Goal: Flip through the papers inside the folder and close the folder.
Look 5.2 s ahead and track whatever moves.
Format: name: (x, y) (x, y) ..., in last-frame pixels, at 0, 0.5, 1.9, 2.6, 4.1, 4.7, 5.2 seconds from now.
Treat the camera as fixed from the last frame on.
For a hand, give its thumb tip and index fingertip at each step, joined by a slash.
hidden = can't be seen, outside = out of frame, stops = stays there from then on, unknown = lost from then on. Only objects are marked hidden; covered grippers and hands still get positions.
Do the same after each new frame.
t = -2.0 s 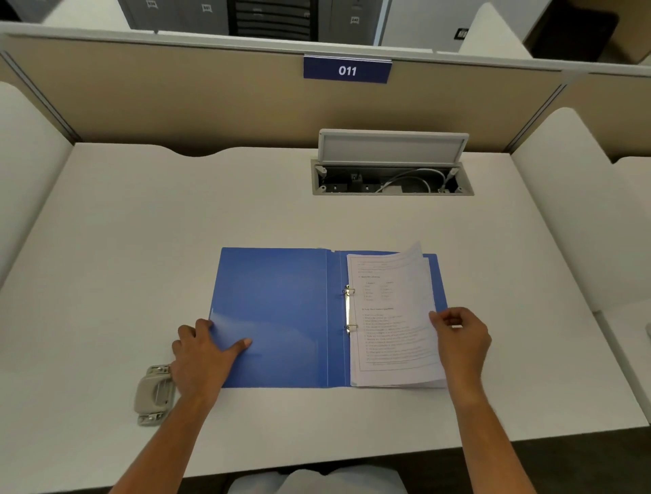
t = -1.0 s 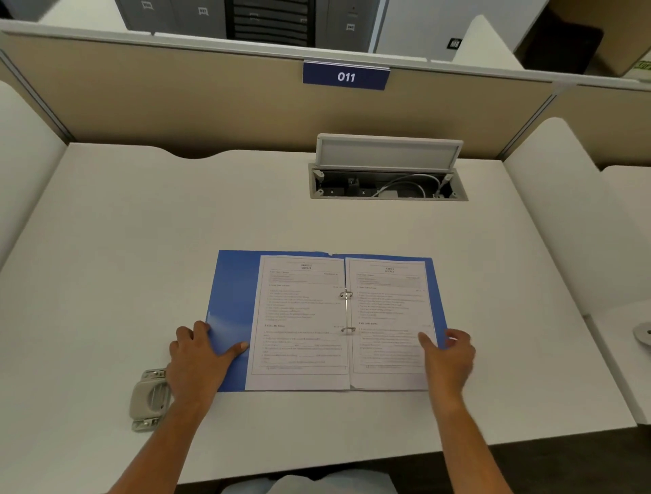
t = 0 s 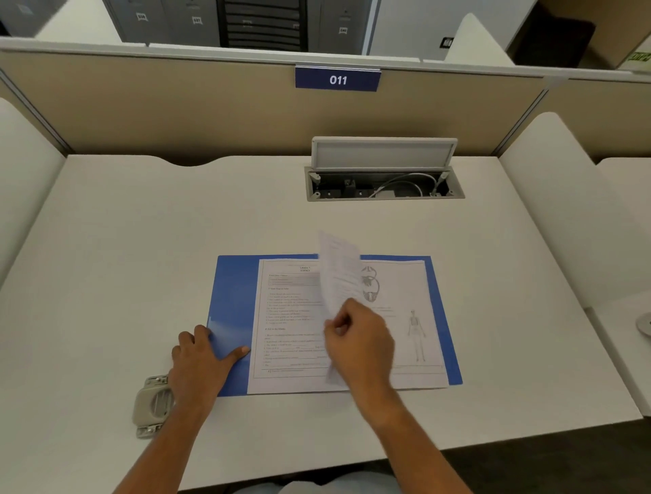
stack of printed papers: (344, 324) (345, 324) (347, 325) (345, 326) (309, 328) (300, 327) (306, 327)
left hand: (248, 348)/(206, 340) (247, 348)/(206, 341) (248, 348)/(207, 340) (248, 348)/(207, 341) (248, 348)/(207, 341) (263, 336)/(247, 332) (273, 335)/(272, 338)
right hand: (331, 322)/(339, 329) (310, 321)/(318, 329) (417, 325)/(425, 323) (248, 359)/(262, 350) (323, 336)/(326, 334) (343, 333)/(353, 324) (341, 344)/(352, 327)

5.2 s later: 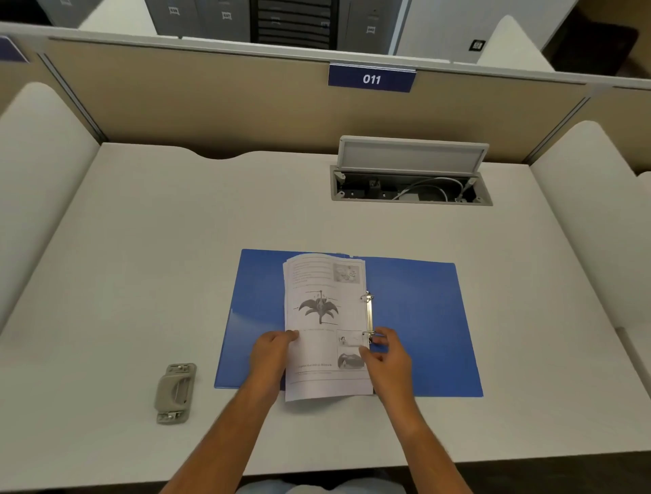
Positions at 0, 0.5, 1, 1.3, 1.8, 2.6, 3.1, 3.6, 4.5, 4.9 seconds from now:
blue ring binder folder: (348, 322) (348, 322) (348, 322) (348, 322) (348, 322) (348, 322) (348, 322) (358, 326) (418, 315) (411, 325)
stack of printed papers: (327, 327) (361, 320) (450, 313) (460, 316) (475, 323) (479, 325) (479, 325) (479, 325) (479, 325) hidden
left hand: (293, 332)/(292, 335) (340, 310)/(332, 308) (443, 359)/(442, 334) (375, 333)/(371, 325) (383, 335)/(379, 334) (362, 315)/(355, 306) (261, 327)/(229, 330) (250, 309)/(242, 326) (411, 332)/(392, 293) (400, 355)/(385, 315)
right hand: (361, 346)/(374, 330) (381, 325)/(383, 322) (429, 324)/(439, 314) (458, 332)/(455, 323) (462, 345)/(470, 335) (390, 340)/(389, 313) (457, 346)/(487, 339) (463, 341)/(474, 343) (485, 321)/(470, 331) (460, 328)/(460, 328)

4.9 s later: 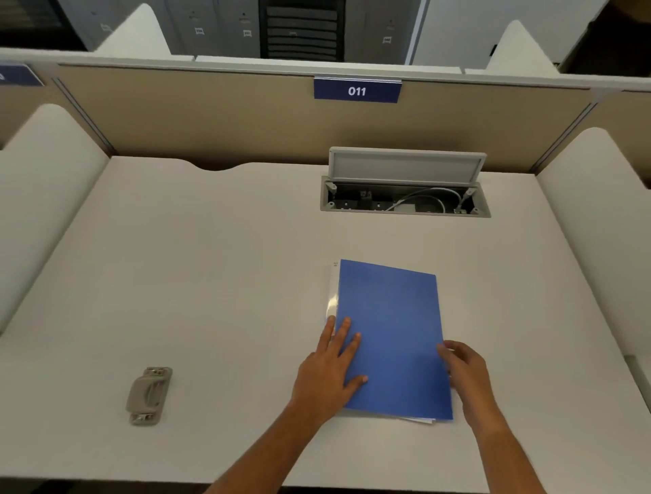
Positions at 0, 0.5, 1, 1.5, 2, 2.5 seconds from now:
blue ring binder folder: (390, 340) (376, 339) (319, 316) (305, 307) (259, 250) (255, 214)
left hand: (367, 372)/(356, 329) (176, 367)/(151, 340) (164, 347)/(166, 338) (263, 316)/(246, 299) (221, 256)/(206, 233) (224, 219)/(211, 200)
right hand: (437, 346)/(439, 346) (349, 370)/(382, 328) (292, 345)/(326, 306) (300, 327)/(340, 299) (242, 283)/(281, 245) (244, 238)/(278, 209)

